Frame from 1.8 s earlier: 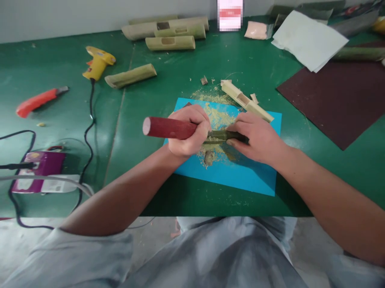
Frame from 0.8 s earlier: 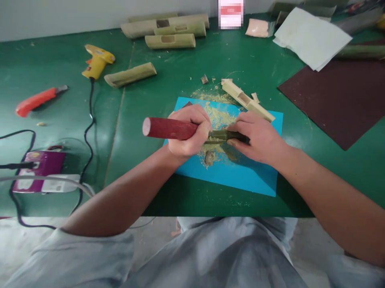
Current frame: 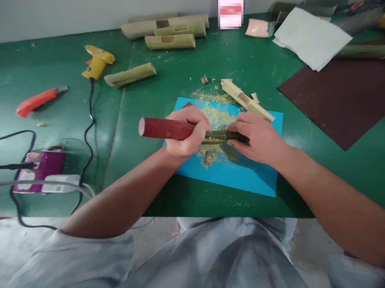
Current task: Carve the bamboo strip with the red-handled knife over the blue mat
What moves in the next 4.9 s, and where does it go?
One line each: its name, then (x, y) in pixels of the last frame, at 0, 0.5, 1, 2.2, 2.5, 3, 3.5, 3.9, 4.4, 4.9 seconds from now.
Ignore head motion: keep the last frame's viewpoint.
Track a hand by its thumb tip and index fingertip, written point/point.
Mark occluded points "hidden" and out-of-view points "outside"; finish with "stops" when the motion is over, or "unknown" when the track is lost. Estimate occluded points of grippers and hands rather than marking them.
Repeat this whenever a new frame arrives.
red-handled carving knife: (171, 130) (170, 120) (171, 125) (167, 125) (166, 126) (165, 127) (179, 135) (182, 134) (185, 141) (188, 140)
left hand: (209, 121)/(206, 134) (210, 125)/(204, 131) (206, 136)/(201, 130) (205, 125)/(206, 121) (201, 121)/(202, 118) (199, 120)/(202, 119) (208, 126)/(209, 120) (208, 133)/(209, 123) (216, 141)/(219, 137) (217, 141)/(221, 137)
right hand: (228, 140)/(227, 137) (228, 140)/(226, 135) (227, 140)/(226, 135) (233, 136)/(230, 132) (232, 136)/(228, 131) (231, 134)/(227, 129) (232, 135)/(228, 129) (233, 133)/(229, 127) (232, 140)/(225, 136) (232, 140)/(225, 135)

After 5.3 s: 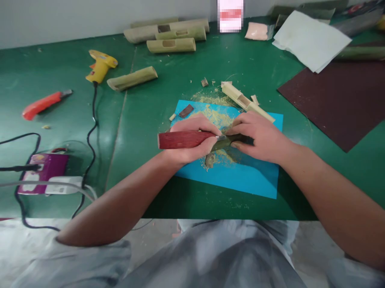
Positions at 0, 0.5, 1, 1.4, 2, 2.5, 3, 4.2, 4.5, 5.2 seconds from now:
red-handled carving knife: (188, 139) (188, 137) (187, 137) (188, 139) (180, 135) (176, 141) (179, 135) (178, 140) (189, 139) (185, 141)
left hand: (217, 140)/(221, 139) (218, 137)/(220, 138) (219, 136)/(220, 137) (224, 140)/(223, 140) (222, 134)/(213, 141) (215, 135)/(205, 142) (217, 132)/(214, 135) (218, 138)/(213, 144) (226, 141)/(222, 140) (223, 139)/(218, 142)

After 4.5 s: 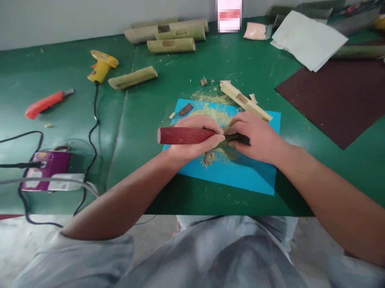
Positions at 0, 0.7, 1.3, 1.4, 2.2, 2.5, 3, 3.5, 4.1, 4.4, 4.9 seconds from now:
red-handled carving knife: (188, 136) (185, 137) (184, 137) (186, 139) (188, 142) (189, 148) (177, 141) (188, 141) (176, 138) (187, 139) (188, 142)
left hand: (225, 138)/(221, 137) (222, 136)/(217, 139) (220, 139)/(219, 143) (220, 141)/(219, 144) (227, 145)/(224, 143) (230, 149)/(224, 148) (219, 138)/(216, 142) (228, 147)/(225, 143) (218, 137)/(213, 140) (225, 141)/(223, 139) (225, 142)/(222, 144)

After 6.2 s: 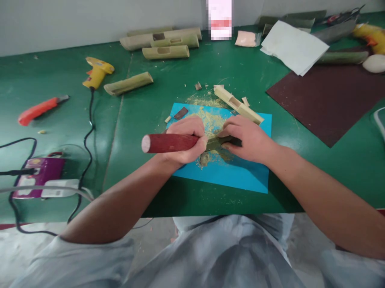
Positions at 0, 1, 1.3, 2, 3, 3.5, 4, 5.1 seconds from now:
left hand: (210, 141)/(200, 145) (211, 137)/(208, 142) (208, 137)/(203, 145) (205, 136)/(202, 144) (204, 139)/(200, 148) (212, 141)/(209, 144) (205, 139)/(198, 146) (207, 139)/(197, 146)

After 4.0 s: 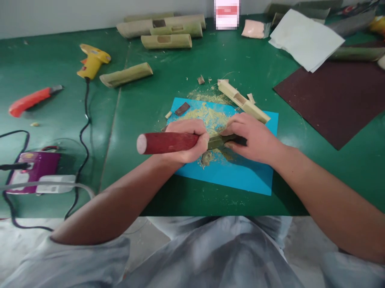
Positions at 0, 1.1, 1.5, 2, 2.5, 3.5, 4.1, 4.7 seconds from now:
red-handled carving knife: (170, 143) (174, 142) (175, 140) (177, 139) (167, 137) (179, 146) (182, 140) (177, 148)
left hand: (209, 137)/(201, 146) (211, 138)/(199, 145) (210, 135)/(208, 143) (214, 136)/(208, 143) (205, 133)/(202, 142) (218, 142)/(207, 147) (219, 140)/(217, 142) (217, 142)/(209, 146)

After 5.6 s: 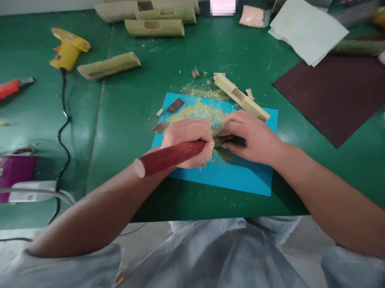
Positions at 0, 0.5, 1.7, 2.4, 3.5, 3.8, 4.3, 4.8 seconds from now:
red-handled carving knife: (172, 156) (177, 143) (174, 136) (160, 143) (177, 140) (176, 143) (178, 158) (166, 165)
left hand: (217, 147)/(206, 150) (220, 142)/(217, 145) (216, 137)/(212, 141) (205, 136)/(195, 146) (215, 141)/(209, 139) (212, 141)/(210, 142) (220, 150)/(215, 148) (208, 145)/(205, 152)

